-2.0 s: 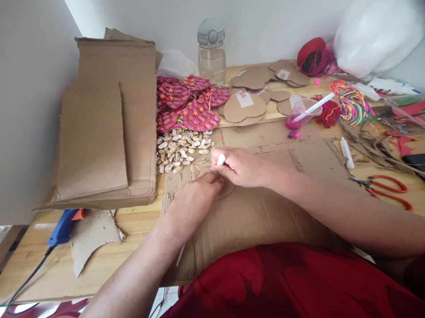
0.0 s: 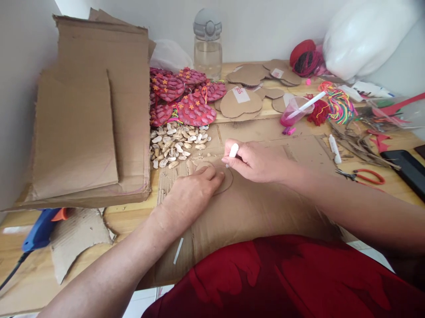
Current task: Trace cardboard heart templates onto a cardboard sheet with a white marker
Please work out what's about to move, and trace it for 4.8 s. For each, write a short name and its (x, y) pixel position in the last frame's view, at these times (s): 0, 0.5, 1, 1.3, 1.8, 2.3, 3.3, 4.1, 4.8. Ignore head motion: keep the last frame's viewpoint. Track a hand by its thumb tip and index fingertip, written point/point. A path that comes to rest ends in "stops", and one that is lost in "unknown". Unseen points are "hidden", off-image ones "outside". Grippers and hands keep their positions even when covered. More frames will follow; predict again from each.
white marker: (232, 154) (232, 154) (232, 154) (239, 156) (239, 158) (243, 166) (237, 157) (241, 167) (242, 168)
right hand: (225, 158)/(232, 161) (226, 159)/(233, 162) (225, 160)/(231, 162) (228, 161)/(236, 163) (230, 162)/(237, 165) (234, 170)/(241, 173) (229, 162)/(236, 165) (231, 172)/(239, 174) (231, 173)/(240, 176)

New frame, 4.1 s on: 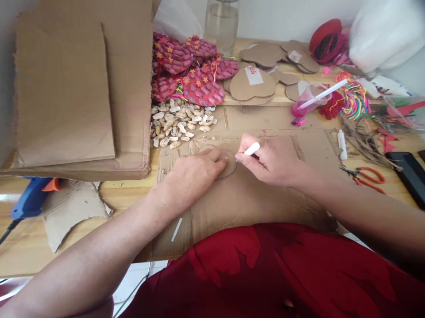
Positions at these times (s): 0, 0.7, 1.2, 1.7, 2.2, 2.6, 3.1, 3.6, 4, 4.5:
white marker: (249, 152) (250, 153) (252, 153) (251, 157) (248, 161) (244, 165) (238, 169) (243, 167) stops
left hand: (213, 168)/(221, 164) (214, 168)/(220, 165) (213, 169)/(219, 166) (215, 169)/(218, 168) (216, 169)/(218, 167) (215, 167)/(215, 168) stops
right hand: (237, 156)/(246, 159) (238, 157)/(246, 161) (239, 161)/(247, 164) (238, 162)/(246, 166) (235, 166)/(244, 170) (231, 170)/(241, 174) (226, 174)/(237, 178) (230, 174)/(240, 177) stops

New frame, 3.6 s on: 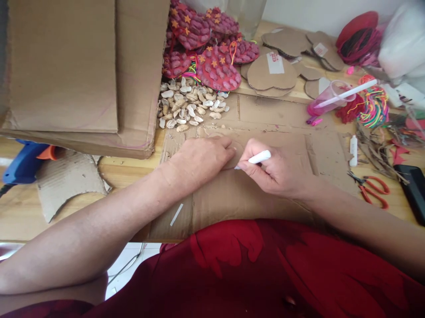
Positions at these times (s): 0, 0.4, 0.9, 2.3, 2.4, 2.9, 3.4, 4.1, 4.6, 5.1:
white marker: (255, 159) (254, 159) (255, 158) (247, 164) (234, 167) (232, 164) (233, 164) (241, 163) (239, 162) (259, 155)
left hand: (221, 155)/(222, 159) (225, 156)/(222, 160) (226, 155)/(221, 160) (226, 151)/(226, 154) (222, 150)/(223, 154) (219, 147)/(222, 150) (218, 147)/(223, 152) (220, 150)/(222, 154) (220, 150)/(223, 154) (222, 154)/(220, 156)
right hand: (240, 164)/(250, 169) (240, 164)/(248, 170) (241, 163)/(251, 170) (231, 172)/(238, 174) (223, 173)/(232, 177) (220, 172)/(230, 175) (222, 172)/(231, 175) (226, 173)/(233, 175) (227, 173)/(233, 174) (246, 161)/(252, 167)

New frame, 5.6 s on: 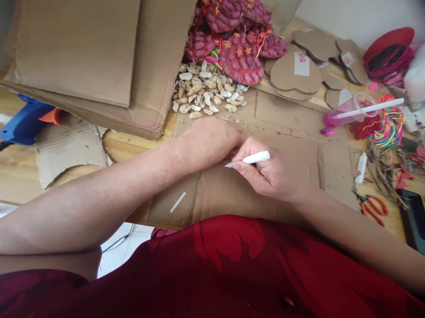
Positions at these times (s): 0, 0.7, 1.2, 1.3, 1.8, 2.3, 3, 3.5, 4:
white marker: (250, 160) (257, 156) (262, 148) (262, 147) (262, 147) (261, 145) (264, 152) (238, 153) (230, 149)
cardboard heart template: (232, 152) (233, 152) (233, 150) (233, 149) (232, 150) (232, 151) (231, 148) (226, 145) (224, 141)
left hand: (234, 141)/(233, 148) (236, 145)/(233, 151) (233, 144)/(240, 150) (231, 141)/(243, 148) (229, 142)/(239, 146) (231, 143)/(235, 145) (228, 157)/(237, 153) (220, 149)/(232, 150) (230, 147)/(238, 146)
right hand: (235, 164)/(242, 171) (244, 161)/(248, 167) (252, 148)/(254, 160) (252, 147)/(254, 157) (256, 142)/(253, 152) (255, 139)/(253, 148) (254, 150)/(253, 158) (224, 157)/(233, 161) (216, 150)/(223, 156)

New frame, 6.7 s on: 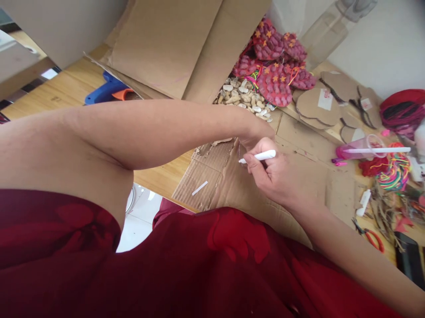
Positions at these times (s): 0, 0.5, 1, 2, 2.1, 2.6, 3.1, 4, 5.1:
white marker: (258, 157) (261, 162) (290, 159) (316, 173) (319, 173) (330, 175) (316, 174) (298, 170) (279, 173)
cardboard heart template: hidden hidden hidden (245, 152) (245, 152) (250, 105) (243, 113) (318, 124) hidden
right hand: (245, 156)/(251, 163) (247, 162)/(252, 168) (278, 157)/(277, 165) (311, 171)/(300, 166) (313, 172)/(302, 167) (325, 174)/(312, 170) (308, 174)/(300, 171) (286, 175)/(282, 174) (278, 176)/(274, 176)

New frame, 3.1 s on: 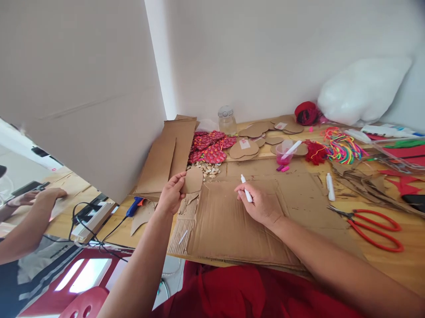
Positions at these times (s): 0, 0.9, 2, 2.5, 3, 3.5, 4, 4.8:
white marker: (246, 189) (241, 192) (235, 201) (236, 192) (240, 192) (249, 183) (262, 174) (258, 176)
cardboard heart template: (192, 180) (240, 160) hidden (279, 137) stops
left hand: (187, 175)/(186, 173) (241, 159)/(235, 153) unknown
right hand: (240, 192)/(237, 192) (234, 200)/(233, 200) (234, 203)/(232, 204) (232, 203)/(232, 204) (234, 202)/(232, 202) (240, 190)/(240, 192) (253, 180)/(252, 180) (253, 184)/(250, 183)

